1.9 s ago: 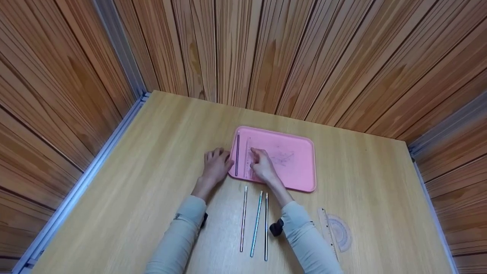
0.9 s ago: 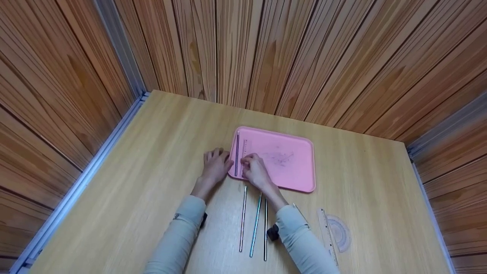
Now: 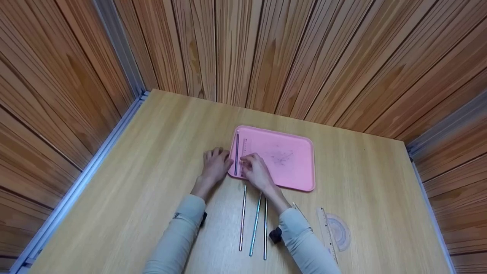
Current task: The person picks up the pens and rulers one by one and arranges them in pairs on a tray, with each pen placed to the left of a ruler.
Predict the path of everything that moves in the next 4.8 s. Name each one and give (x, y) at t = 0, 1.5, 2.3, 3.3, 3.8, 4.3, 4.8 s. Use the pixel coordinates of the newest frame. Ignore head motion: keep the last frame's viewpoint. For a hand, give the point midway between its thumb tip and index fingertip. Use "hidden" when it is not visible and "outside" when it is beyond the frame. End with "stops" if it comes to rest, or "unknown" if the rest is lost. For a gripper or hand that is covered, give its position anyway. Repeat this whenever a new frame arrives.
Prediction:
right hand: (245, 163) (242, 184) (241, 195) (238, 210) (240, 214) stops

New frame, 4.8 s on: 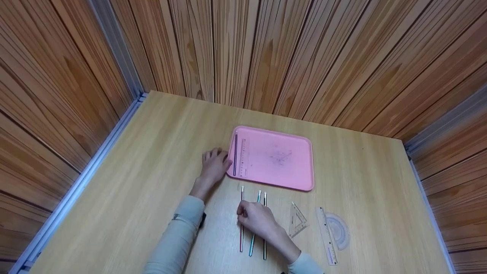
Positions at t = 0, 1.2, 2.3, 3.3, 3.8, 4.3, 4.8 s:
red pencil: (242, 219) (241, 218) (245, 209) (249, 199) (255, 188) (258, 178) (260, 172)
right hand: (242, 216) (241, 214) (245, 205) (249, 196) (256, 189) (259, 183) (261, 176)

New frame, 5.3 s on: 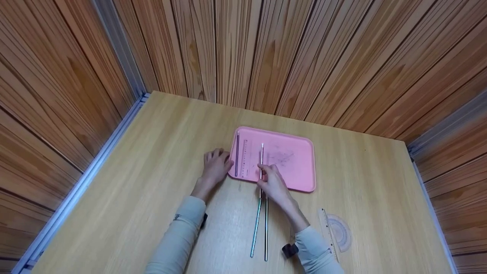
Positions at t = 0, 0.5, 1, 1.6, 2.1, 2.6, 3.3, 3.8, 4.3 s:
red pencil: (261, 170) (261, 168) (261, 166) (261, 163) (259, 161) (260, 159) (257, 157) stops
right hand: (262, 173) (264, 171) (263, 169) (262, 164) (261, 161) (261, 159) (260, 159) stops

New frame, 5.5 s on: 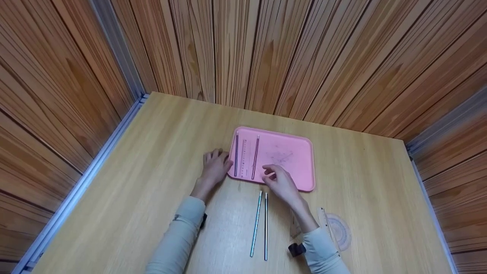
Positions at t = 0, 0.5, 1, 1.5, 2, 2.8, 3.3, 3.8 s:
right hand: (266, 173) (274, 181) (284, 188) (290, 196) (292, 202) (293, 210) stops

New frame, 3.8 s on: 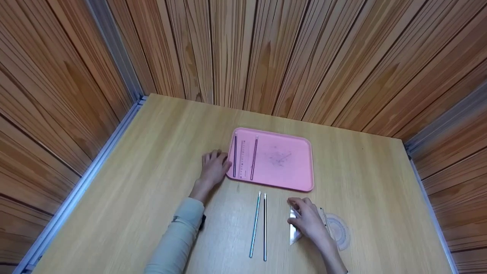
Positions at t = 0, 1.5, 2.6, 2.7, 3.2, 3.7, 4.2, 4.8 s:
clear triangular set square: (294, 226) (299, 224) (294, 219) (293, 219) (290, 216) (289, 214) (287, 211) (284, 205)
right hand: (292, 211) (296, 210) (296, 204) (296, 203) (293, 202) (294, 202) (293, 197) (292, 192)

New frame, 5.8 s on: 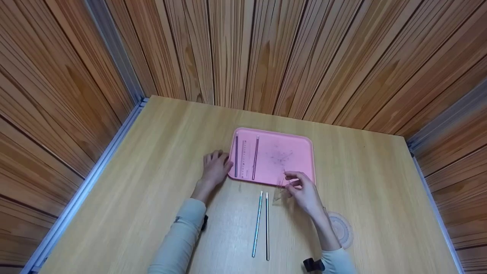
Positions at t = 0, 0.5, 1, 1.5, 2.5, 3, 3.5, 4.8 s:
clear triangular set square: (282, 189) (280, 181) (277, 176) (271, 171) (268, 165) stops
right hand: (290, 180) (288, 174) (283, 170) (278, 165) (274, 159) (272, 160) (270, 161) (265, 174)

